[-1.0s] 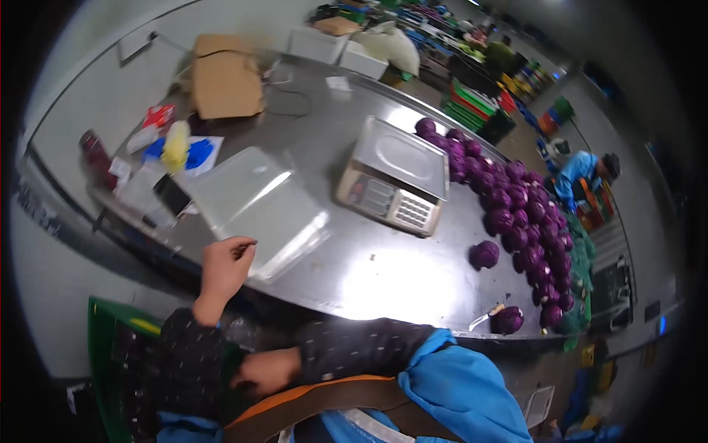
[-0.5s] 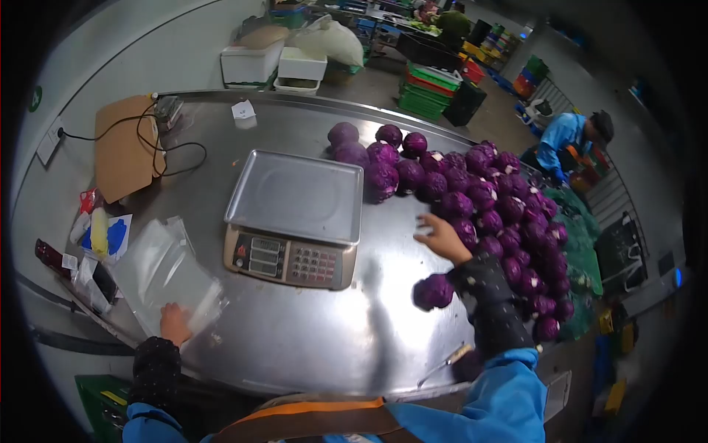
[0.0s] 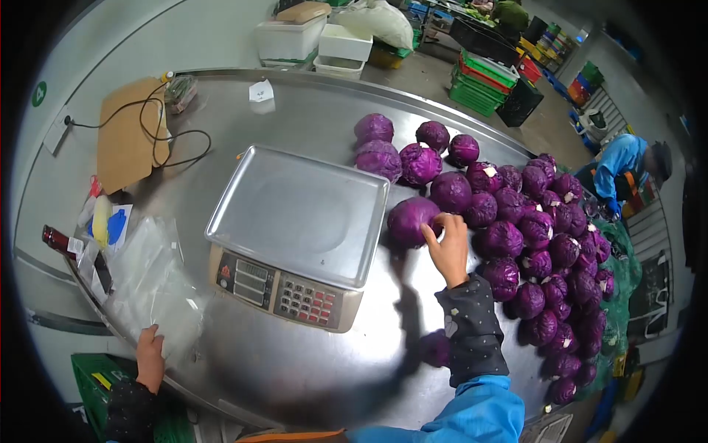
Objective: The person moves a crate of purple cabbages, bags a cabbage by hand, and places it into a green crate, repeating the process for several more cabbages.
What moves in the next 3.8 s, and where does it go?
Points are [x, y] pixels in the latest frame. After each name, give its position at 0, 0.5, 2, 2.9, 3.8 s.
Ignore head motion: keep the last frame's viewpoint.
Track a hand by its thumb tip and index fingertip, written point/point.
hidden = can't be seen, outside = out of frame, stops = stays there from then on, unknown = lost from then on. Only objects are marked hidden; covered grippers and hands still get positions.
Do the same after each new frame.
purple cabbage: [413, 221] [428, 289] [282, 412] [282, 412] [276, 426]
clear plastic bag: [160, 301] [145, 350] outside outside outside
left hand: [156, 348]/[161, 339] [143, 356]/[134, 332] outside outside outside
right hand: [421, 231]/[439, 214] [441, 281]/[435, 266] outside outside outside

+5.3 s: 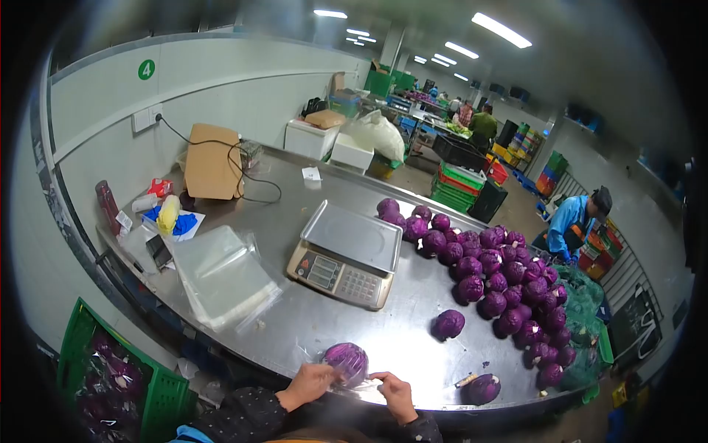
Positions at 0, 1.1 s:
left hand: [339, 374]/[339, 376] [328, 364]/[319, 339]
right hand: [375, 383]/[379, 392] [336, 362]/[333, 351]

